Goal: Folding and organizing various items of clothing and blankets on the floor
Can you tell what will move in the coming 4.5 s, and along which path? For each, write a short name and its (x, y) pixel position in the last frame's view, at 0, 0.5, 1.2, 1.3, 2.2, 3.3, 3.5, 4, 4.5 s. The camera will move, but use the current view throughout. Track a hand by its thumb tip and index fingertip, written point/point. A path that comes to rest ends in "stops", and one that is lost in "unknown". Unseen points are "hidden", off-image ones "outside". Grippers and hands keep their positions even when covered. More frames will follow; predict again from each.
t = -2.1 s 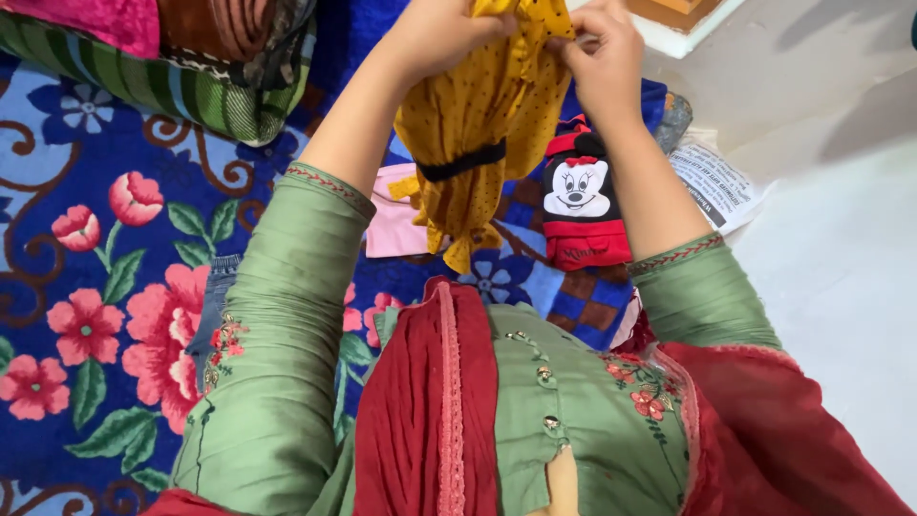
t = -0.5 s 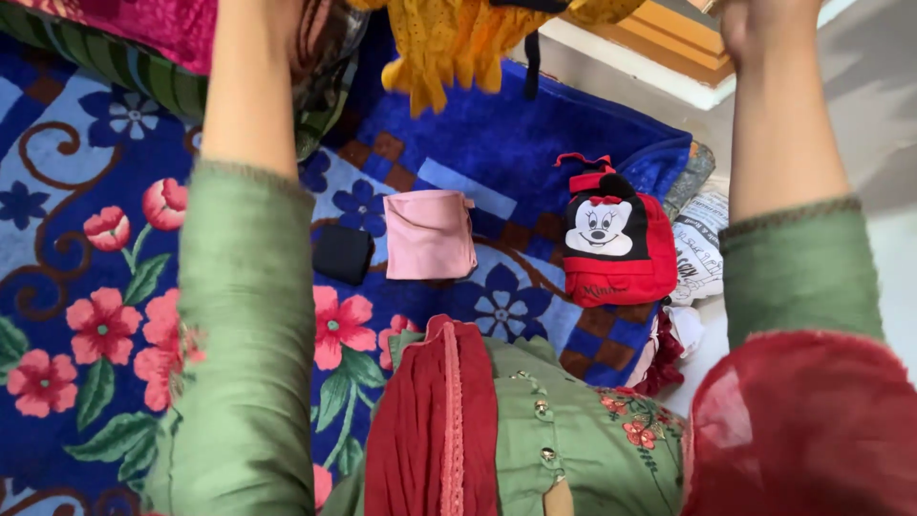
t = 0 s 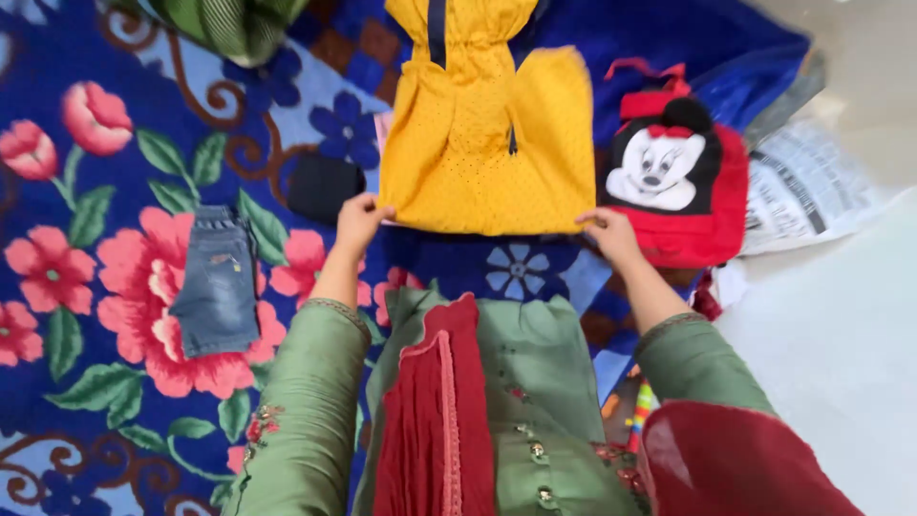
yellow polka-dot garment: (480, 129) (470, 178) (474, 179) (474, 182) (467, 302) (460, 271) (457, 241) (464, 147) (461, 142)
left hand: (389, 209)/(386, 206) (389, 200)/(376, 196) (382, 155)/(396, 150) (382, 165)/(394, 158) (421, 322)/(448, 319) (440, 336)/(443, 324) (438, 283)/(432, 266) (437, 227)/(433, 210) (448, 180)/(421, 140)
right hand: (586, 228)/(579, 220) (567, 198)/(578, 192) (622, 181)/(608, 163) (621, 194)/(612, 176) (551, 346)/(560, 352) (497, 354)/(488, 330) (510, 293)/(489, 268) (543, 203)/(518, 182) (500, 155)/(512, 109)

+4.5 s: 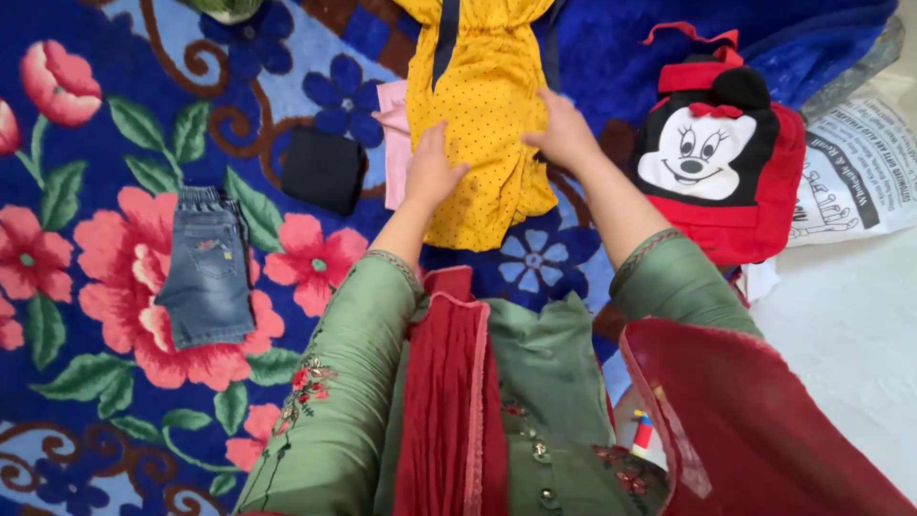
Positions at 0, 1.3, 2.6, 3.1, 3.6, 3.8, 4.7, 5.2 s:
yellow polka-dot garment: (483, 122) (478, 137) (490, 104) (499, 161) (506, 140) (502, 141) (507, 149) (557, 219)
light pink folded garment: (394, 140) (394, 140) (394, 140) (394, 140) (394, 140) (394, 140) (394, 140) (458, 123)
left hand: (467, 165)/(438, 118) (462, 214)/(478, 186) (454, 164)/(457, 111) (450, 223)/(467, 187) (466, 136)/(443, 119) (462, 147)/(425, 125) (467, 172)/(458, 158) (459, 124)/(420, 97)
right hand: (526, 137)/(542, 85) (529, 228)/(502, 180) (558, 154)/(547, 109) (566, 198)/(546, 195) (569, 112)/(546, 114) (540, 136)/(571, 134) (541, 134)/(539, 116) (602, 209)/(598, 201)

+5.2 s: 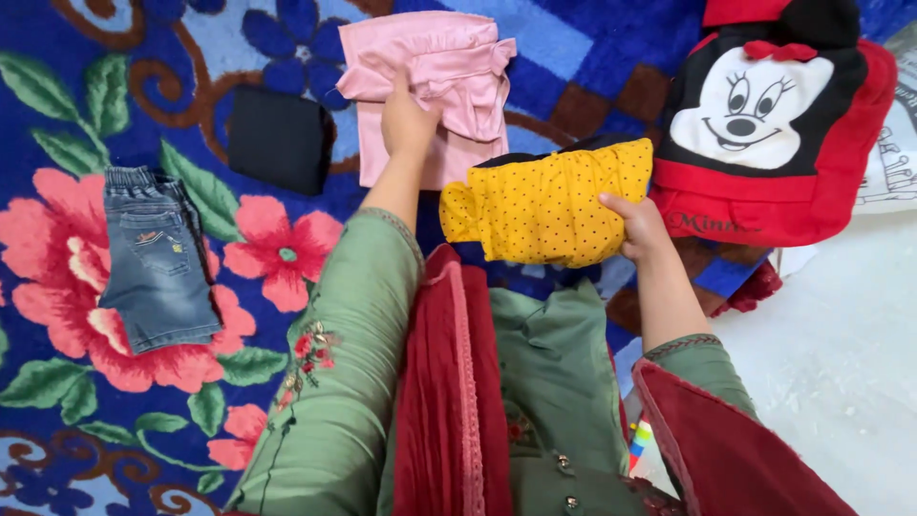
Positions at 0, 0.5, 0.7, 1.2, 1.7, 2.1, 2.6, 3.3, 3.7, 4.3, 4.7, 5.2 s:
yellow polka-dot garment: (552, 205) (555, 115) (515, 44) (439, 97) (437, 88) (418, 76) (401, 90) stops
light pink folded garment: (433, 97) (415, 102) (432, 147) (509, 105) stops
white printed shopping bag: (893, 151) (893, 151) (893, 151) (893, 151) (893, 151) (893, 151) (893, 151) (893, 151) (843, 161) outside outside outside
left hand: (436, 98)/(386, 64) (387, 78)/(387, 69) (341, 120)/(368, 113) (410, 97)/(407, 70) (401, 89)/(354, 63) (530, 108)/(512, 43) (763, 213)/(837, 141) (720, 170)/(780, 134) (717, 165)/(765, 132) (779, 108)/(795, 72) outside (823, 154)/outside
right hand: (603, 197)/(599, 185) (606, 72)/(578, 58) (573, 35)/(537, 3) (447, 171)/(464, 141) (438, 162)/(434, 157) (537, 187)/(546, 173) (797, 205)/(845, 184) (717, 246)/(742, 225) (866, 162)/(884, 176) outside (869, 133)/(916, 74) (862, 214)/(912, 193)

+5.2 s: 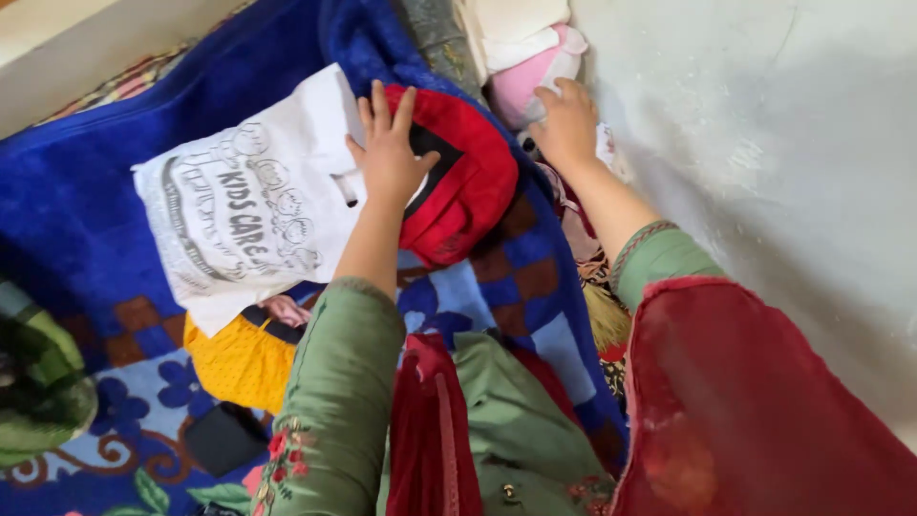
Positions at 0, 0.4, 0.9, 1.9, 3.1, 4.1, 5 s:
white baby blanket with pink print: (513, 26) (513, 26) (506, 27) (525, 92) (13, 486) (138, 499) outside
left hand: (433, 158)/(405, 86) (457, 152)/(442, 77) (451, 151)/(441, 76) (440, 160)/(438, 95) outside outside unknown
right hand: (532, 128)/(533, 90) (537, 107)/(534, 70) (501, 28)/outside (551, 169)/(570, 146) (8, 335)/(86, 261) outside outside

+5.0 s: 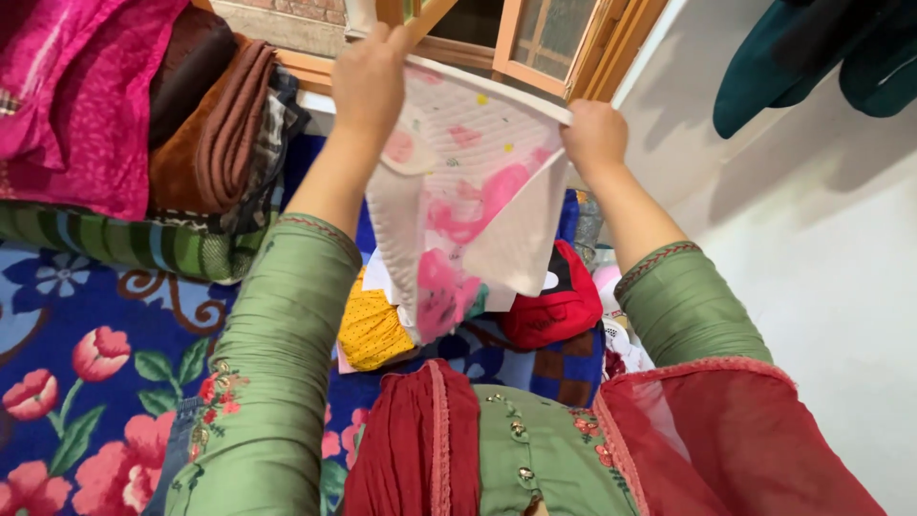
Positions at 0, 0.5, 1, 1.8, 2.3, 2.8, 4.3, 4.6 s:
white baby blanket with pink print: (466, 186) (464, 158) (498, 175) (496, 200) (478, 180) (494, 161) (510, 149) (497, 131)
sheer pink cloth: (451, 258) (470, 335) stops
left hand: (393, 46)/(399, 41) (286, 32)/(282, 39) (492, 79)/(494, 67) (516, 121)/(513, 121) (472, 94)/(460, 97) (419, 120)/(406, 107) (365, 69)/(359, 50) unknown
right hand: (570, 113)/(572, 116) (698, 89)/(688, 83) (582, 117)/(588, 124) (550, 126)/(527, 122) (569, 149)/(547, 141) (675, 50)/(667, 45) unknown

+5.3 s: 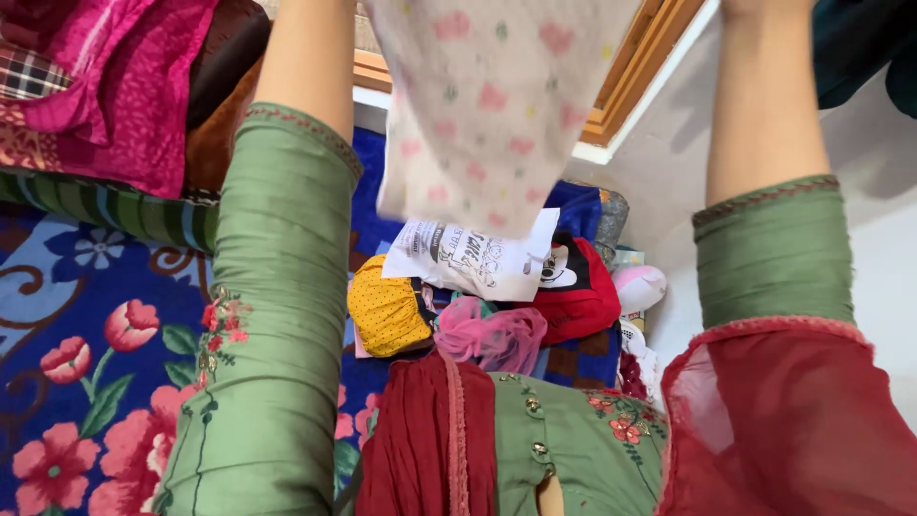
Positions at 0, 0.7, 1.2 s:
white baby blanket with pink print: (494, 100) (459, 244) (450, 215)
left hand: outside (383, 281)/(381, 290) (365, 182)/(342, 168)
right hand: outside (604, 271)/(594, 267) (538, 166)/(540, 153)

